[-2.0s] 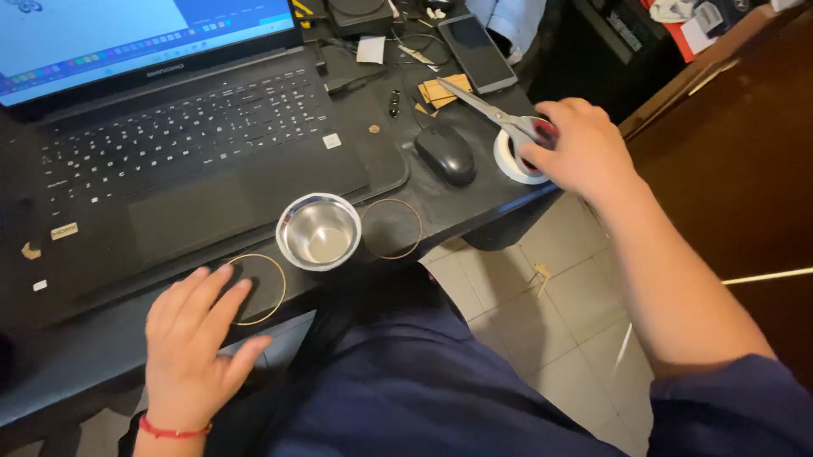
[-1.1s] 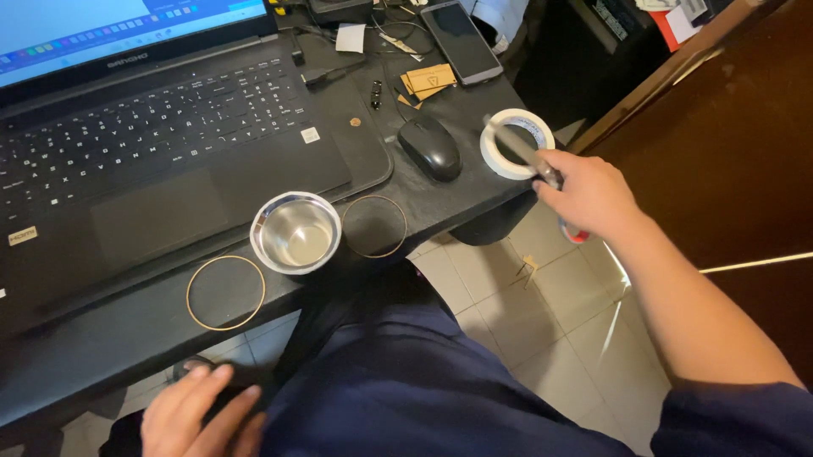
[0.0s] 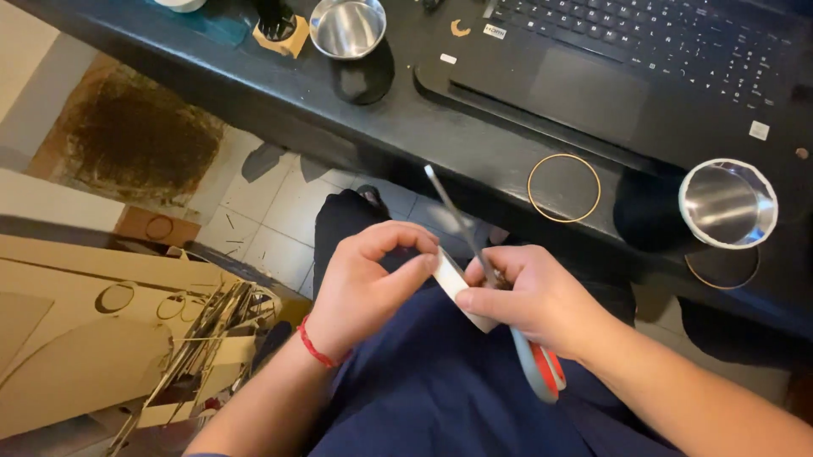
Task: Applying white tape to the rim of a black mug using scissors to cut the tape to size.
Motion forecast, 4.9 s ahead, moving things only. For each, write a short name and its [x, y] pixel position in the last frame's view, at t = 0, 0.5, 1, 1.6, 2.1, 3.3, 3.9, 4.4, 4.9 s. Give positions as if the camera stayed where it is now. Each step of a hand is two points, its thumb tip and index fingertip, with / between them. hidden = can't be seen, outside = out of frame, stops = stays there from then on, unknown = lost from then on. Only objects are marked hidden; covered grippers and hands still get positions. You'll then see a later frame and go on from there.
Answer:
scissors with grey and red handles: [495, 279] [496, 286] [508, 308] [491, 274] [478, 276] [506, 268] outside outside [792, 415]
roll of white tape: [462, 289] [457, 286] [496, 283] [477, 260] [499, 233] [607, 184] outside hidden hidden
strip of white tape: hidden [373, 247] [397, 272] [426, 303] [416, 281] hidden hidden [437, 203] [434, 198]
left hand: [437, 260]/[436, 252] [310, 218]/[313, 213] [367, 289]/[381, 233] [398, 327]/[387, 328] [456, 321]/[432, 235] [474, 259]/[479, 235] [438, 238]/[434, 206] [430, 181]/[398, 124] [424, 171]/[379, 127]
right hand: [461, 302]/[464, 297] [466, 300]/[459, 260] [495, 313]/[534, 326] [473, 287]/[515, 285] [488, 283]/[518, 282] [549, 263]/[551, 276] outside unknown

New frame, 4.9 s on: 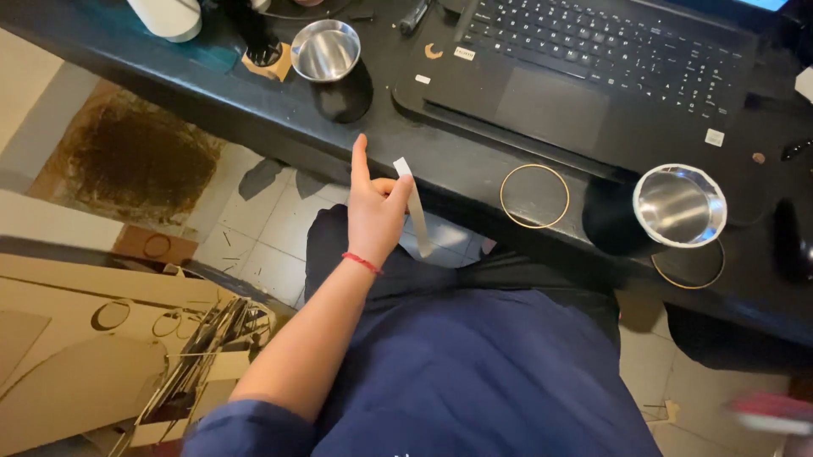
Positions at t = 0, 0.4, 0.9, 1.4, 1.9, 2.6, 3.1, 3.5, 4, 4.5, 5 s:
scissors with grey and red handles: [777, 413] [558, 347] [491, 209] [478, 210] [526, 337] [494, 368] [442, 296] [434, 284] [424, 279] [429, 273] [438, 271]
strip of white tape: [414, 207] [438, 252] [446, 236] [436, 262] [329, 200] [276, 192] [285, 182] stops
left hand: [404, 181]/[361, 141] [423, 241]/[370, 167] [438, 263]/[438, 267] [424, 266]/[424, 275] [326, 215]/[334, 222] [272, 209]/[285, 216] [280, 197]/[298, 205] stops
right hand: [788, 405]/[769, 406] [518, 276]/[503, 256] [454, 221]/[469, 238] [446, 219]/[446, 227] [512, 362]/[488, 348] [550, 431]/[504, 344] [471, 370]/[446, 267] [452, 349]/[433, 253] [443, 346]/[427, 255] [451, 338]/[429, 252] [465, 336]/[437, 252]

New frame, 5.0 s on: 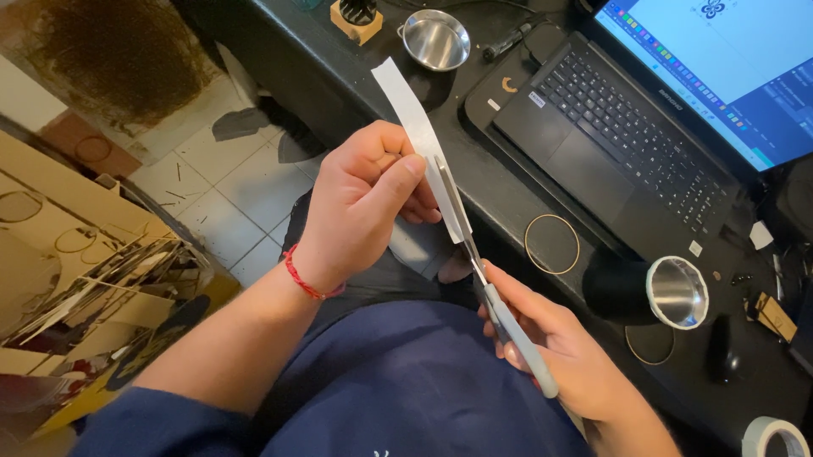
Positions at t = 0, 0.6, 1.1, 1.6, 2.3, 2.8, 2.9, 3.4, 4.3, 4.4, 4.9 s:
scissors with grey and red handles: [484, 283] [480, 281] [478, 278] [483, 279] [489, 302] [513, 217] [512, 204] [578, 190] [510, 304] [504, 304] [501, 299]
strip of white tape: [423, 146] [420, 139] [422, 137] [427, 141] [407, 145] [458, 271] [425, 271] [430, 201] [447, 163] [459, 176] [462, 172]
left hand: [414, 161]/[422, 176] [413, 163]/[417, 177] [417, 164]/[416, 181] [417, 163]/[414, 181] [401, 148]/[406, 187] [447, 256]/[438, 271] [431, 225]/[427, 242] [429, 228]/[455, 220] [453, 197]/[450, 199] [459, 203]/[458, 199] [460, 215]/[468, 201]
right hand: [500, 351]/[481, 266] [491, 353]/[480, 272] [490, 339]/[479, 273] [495, 338]/[486, 273] [501, 375]/[490, 304] [483, 263]/[499, 198] [480, 246]/[500, 186] [493, 248]/[534, 192] [521, 386]/[510, 283] [520, 387]/[504, 283] [513, 372]/[493, 271]

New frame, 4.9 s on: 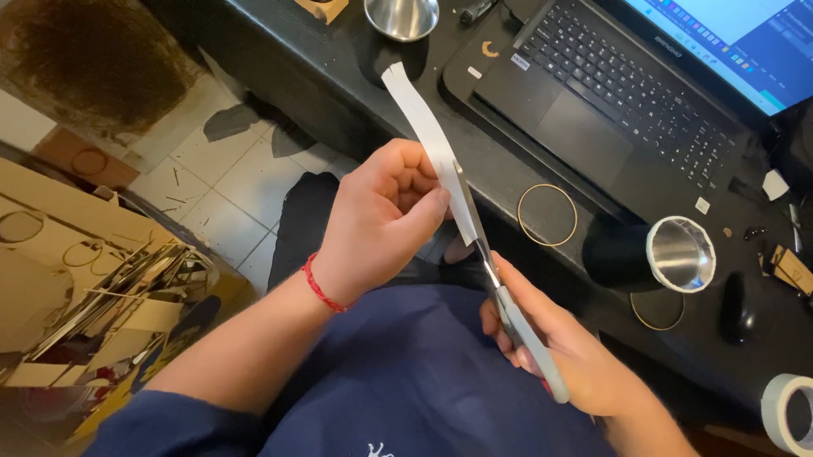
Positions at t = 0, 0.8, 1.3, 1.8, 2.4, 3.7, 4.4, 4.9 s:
scissors with grey and red handles: [494, 279] [484, 272] [480, 276] [482, 283] [481, 279] [569, 351] [630, 395] outside
strip of white tape: [436, 150] [428, 151] [422, 144] [427, 146] [429, 152] [441, 117] [543, 155] [578, 207]
strip of white tape: hidden hidden hidden hidden hidden [499, 268] [550, 310] [414, 246]
left hand: [439, 196]/[446, 181] [430, 193]/[431, 182] [410, 146]/[409, 160] [414, 147]/[416, 163] [419, 149]/[423, 161] [440, 124]/[432, 111] [551, 284]/[539, 204] [387, 208]/[399, 219]
right hand: [510, 354]/[485, 251] [501, 344]/[479, 257] [497, 350]/[478, 262] [494, 351]/[478, 263] [490, 347]/[477, 262] [598, 438]/[572, 337] outside/[636, 380] outside

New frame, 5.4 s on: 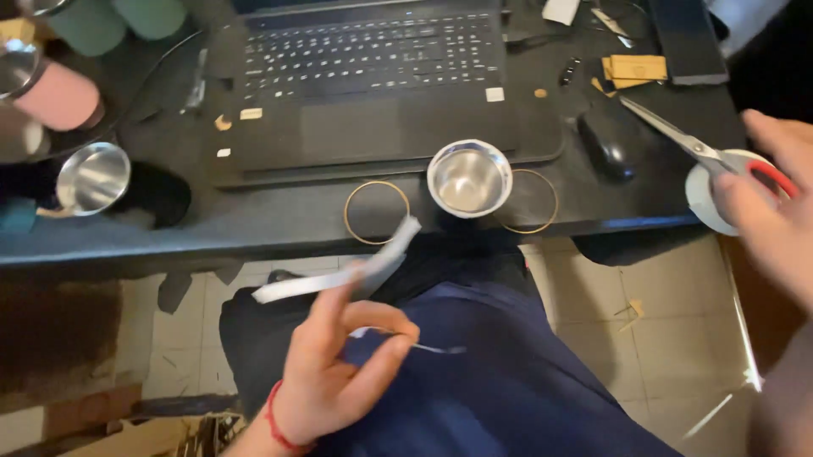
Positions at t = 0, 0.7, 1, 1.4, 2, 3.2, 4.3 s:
black mug with white-taped rim: [467, 184] [467, 184] [467, 184] [467, 184] [360, 304] [300, 426] [338, 409]
strip of white tape: [346, 275] [509, 250] [650, 274] [568, 348] hidden [362, 290] [388, 311]
strip of white tape: [409, 341] [297, 244] [297, 236] [300, 228] stops
left hand: [403, 342]/[355, 267] [288, 263]/[304, 200] [297, 250]/[286, 179] [471, 257]/[411, 162] [359, 367]/[352, 245] outside/[346, 348] [272, 449]/[360, 315]
right hand: [712, 190]/[729, 130] [548, 273]/[529, 226] [672, 241]/[674, 235] [569, 332]/[563, 329] [564, 372]/[573, 369] [387, 290]/[395, 293] [397, 315]/[406, 327]

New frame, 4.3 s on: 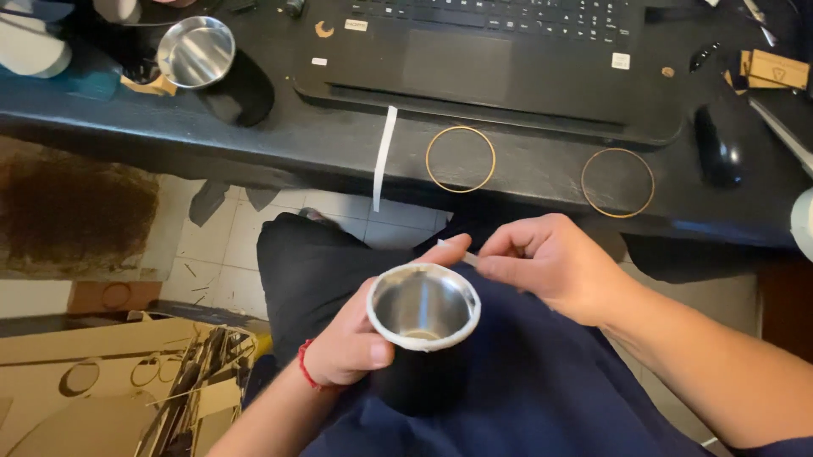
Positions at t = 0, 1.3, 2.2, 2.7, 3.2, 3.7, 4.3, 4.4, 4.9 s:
black mug with white-taped rim: [423, 335] [412, 297] [415, 298] [417, 299] [416, 299] [415, 299] [417, 300] [420, 306] [417, 307]
strip of white tape: [467, 258] [433, 293] [432, 290] [434, 290] [433, 287] [432, 291] [426, 286] [427, 297] [429, 294]
left hand: [384, 350]/[455, 251] [385, 288]/[410, 224] [413, 305]/[415, 231] [417, 294]/[419, 239] [409, 283]/[420, 239] [423, 287]/[424, 243] [392, 277]/[436, 241] [388, 281]/[441, 240] [375, 277]/[447, 241]
right hand: [478, 264]/[483, 278] [457, 301]/[467, 316] [456, 299]/[469, 315] [455, 302]/[469, 315] [455, 289]/[468, 306] [447, 295]/[473, 310] [451, 285]/[482, 294] [447, 293]/[487, 297] [459, 282]/[470, 293]

